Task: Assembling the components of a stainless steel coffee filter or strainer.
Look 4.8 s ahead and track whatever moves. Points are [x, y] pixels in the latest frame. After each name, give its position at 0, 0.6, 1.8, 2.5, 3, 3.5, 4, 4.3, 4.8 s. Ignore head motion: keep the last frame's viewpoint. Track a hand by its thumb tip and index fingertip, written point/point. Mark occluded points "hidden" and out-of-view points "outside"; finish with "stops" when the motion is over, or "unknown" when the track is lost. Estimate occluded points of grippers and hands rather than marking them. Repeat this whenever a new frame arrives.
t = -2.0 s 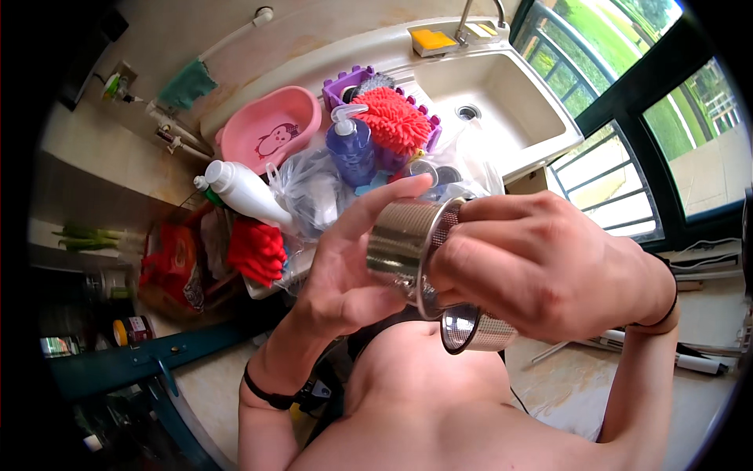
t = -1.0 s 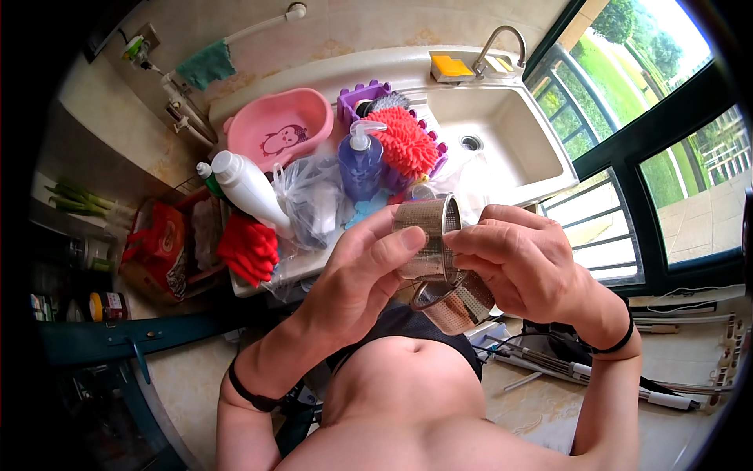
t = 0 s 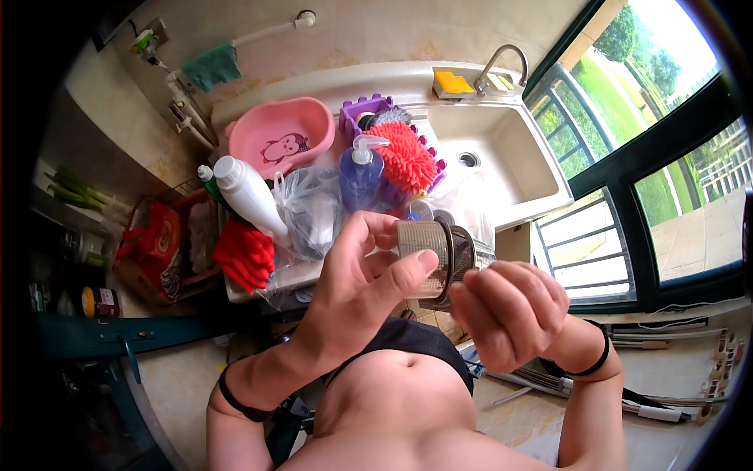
two-part stainless steel mesh strainer: [433, 260] [449, 260] [425, 254] [382, 238] [379, 204] [379, 201] [379, 205] [386, 211] [409, 233]
left hand: [431, 255]/[410, 229] [431, 298]/[405, 211] [440, 313]/[390, 201] [376, 296]/[304, 192] [391, 201]/[362, 161] [385, 198]/[359, 151] [377, 224]/[340, 157] [391, 231]/[345, 163] [431, 250]/[404, 175]
right hand: [461, 286]/[464, 284] [464, 321]/[463, 328] [453, 320]/[443, 331] [424, 295]/[436, 289] [416, 237]/[415, 233] [416, 242]/[402, 247] [414, 261]/[397, 275] [431, 256]/[440, 282] [458, 247]/[456, 274]

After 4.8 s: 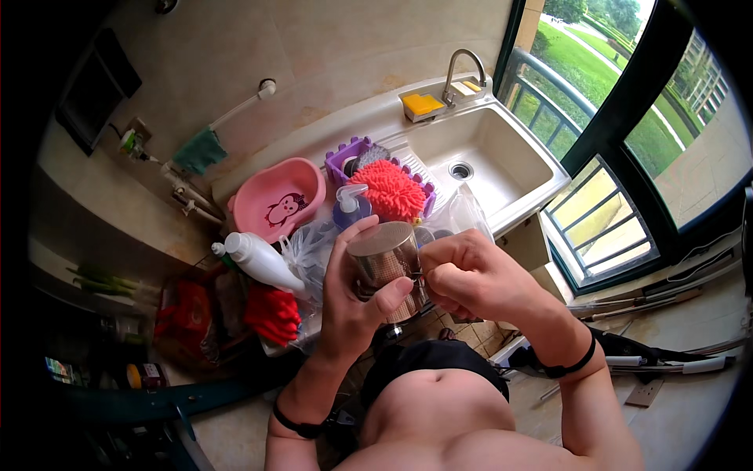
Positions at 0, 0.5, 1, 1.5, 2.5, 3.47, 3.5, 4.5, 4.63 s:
two-part stainless steel mesh strainer: [387, 270] [365, 266] [368, 263] [381, 269] [393, 285] [409, 290] [409, 290] [401, 290] [402, 291]
left hand: [410, 279]/[375, 219] [395, 278]/[348, 223] [407, 279]/[348, 215] [407, 282]/[365, 216] [410, 292]/[392, 235] [428, 295]/[409, 241] [427, 295]/[409, 242] [413, 290]/[394, 242] [421, 298]/[396, 244]
right hand: [429, 272]/[437, 294] [428, 273]/[433, 281] [427, 286]/[411, 255] [438, 289]/[418, 262] [426, 302]/[423, 276] [430, 303]/[445, 295] [430, 304]/[444, 295] [426, 294]/[416, 279] [428, 293]/[421, 278]

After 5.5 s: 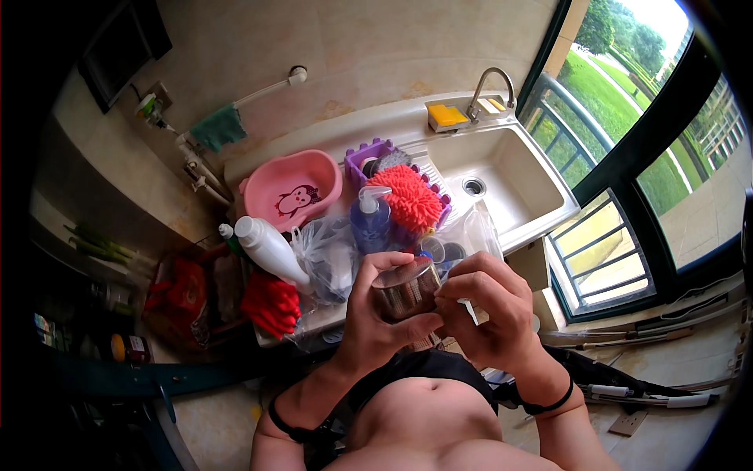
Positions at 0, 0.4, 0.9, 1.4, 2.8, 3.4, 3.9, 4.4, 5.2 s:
two-part stainless steel mesh strainer: [411, 300] [407, 302] [431, 287] [439, 282] [441, 302] [442, 324] [442, 328] [439, 322] [442, 337]
left hand: [436, 316]/[405, 256] [424, 310]/[392, 252] [448, 317]/[388, 229] [432, 287]/[389, 246] [453, 296]/[390, 203] [435, 300]/[443, 281] [432, 303]/[439, 283] [425, 313]/[430, 297] [432, 328]/[430, 317]
right hand: [443, 300]/[445, 290] [441, 298]/[449, 289] [484, 268]/[483, 263] [493, 253]/[488, 249] [480, 263]/[473, 262] [468, 273]/[447, 262] [455, 267]/[452, 287] [447, 270]/[444, 291] [447, 297]/[441, 287]

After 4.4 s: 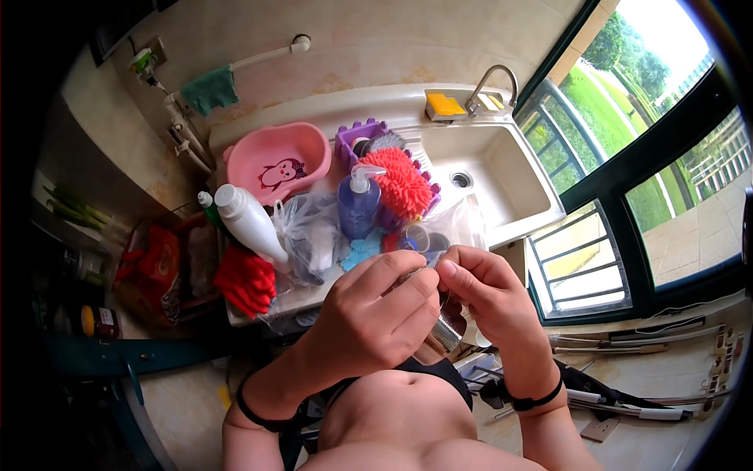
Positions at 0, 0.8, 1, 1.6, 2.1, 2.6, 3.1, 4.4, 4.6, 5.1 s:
two-part stainless steel mesh strainer: [433, 316] [436, 332] [438, 334] [429, 345] [427, 350] [425, 357] [429, 368] [422, 340] [427, 332] [419, 321]
left hand: [417, 304]/[425, 288] [426, 322]/[425, 309] [426, 324]/[434, 311] [418, 333]/[422, 324] [411, 338]/[421, 325] [414, 348]/[423, 334] [423, 366]/[431, 351] [434, 341]/[428, 271] [434, 378]/[433, 271] [431, 357]/[434, 263]
right hand: [446, 261]/[439, 283] [444, 290]/[438, 279] [443, 290]/[440, 281] [434, 298]/[433, 293] [437, 306]/[438, 300] [443, 337]/[447, 326] [447, 372]/[449, 363] [466, 316]/[464, 314] [475, 311]/[475, 310] [473, 304]/[469, 305]

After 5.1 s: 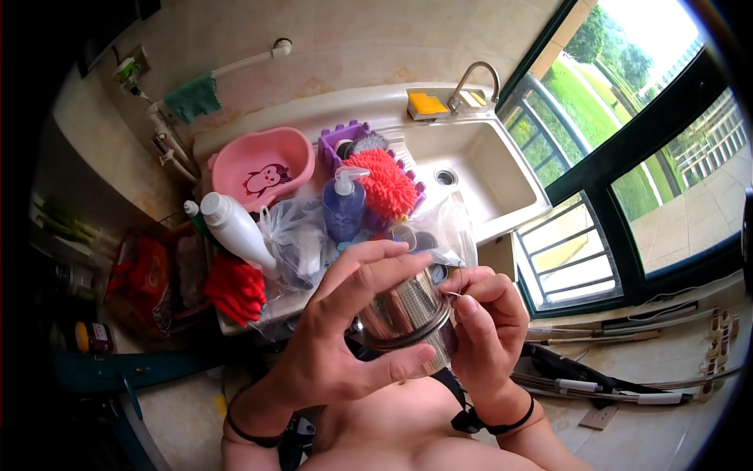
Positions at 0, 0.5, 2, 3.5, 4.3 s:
two-part stainless steel mesh strainer: [408, 320] [389, 294] [389, 276] [398, 273] [411, 287]
left hand: [423, 356]/[421, 261] [408, 313]/[385, 235] [411, 303]/[418, 245] [417, 295]/[422, 246] [428, 315]/[436, 260]
right hand: [462, 300]/[458, 302] [435, 306]/[437, 303] [428, 300]/[430, 306] [437, 294]/[444, 285] [452, 295]/[453, 285]

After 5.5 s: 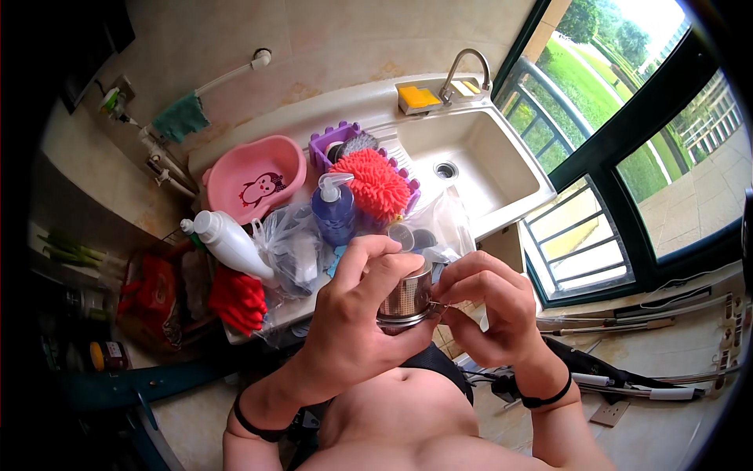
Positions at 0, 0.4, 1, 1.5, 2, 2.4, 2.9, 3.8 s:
left hand: [429, 317]/[423, 260] [428, 313]/[416, 256] [426, 335]/[410, 254] [386, 279]/[377, 226] [420, 307]/[375, 214] [437, 319]/[386, 241] [438, 310]/[406, 252] [402, 292]/[385, 224]
right hand: [447, 314]/[447, 302] [440, 313]/[442, 300] [452, 276]/[443, 278] [466, 274]/[456, 269] [463, 281]/[457, 278] [454, 285]/[450, 284] [442, 291]/[442, 288] [449, 290]/[446, 278]

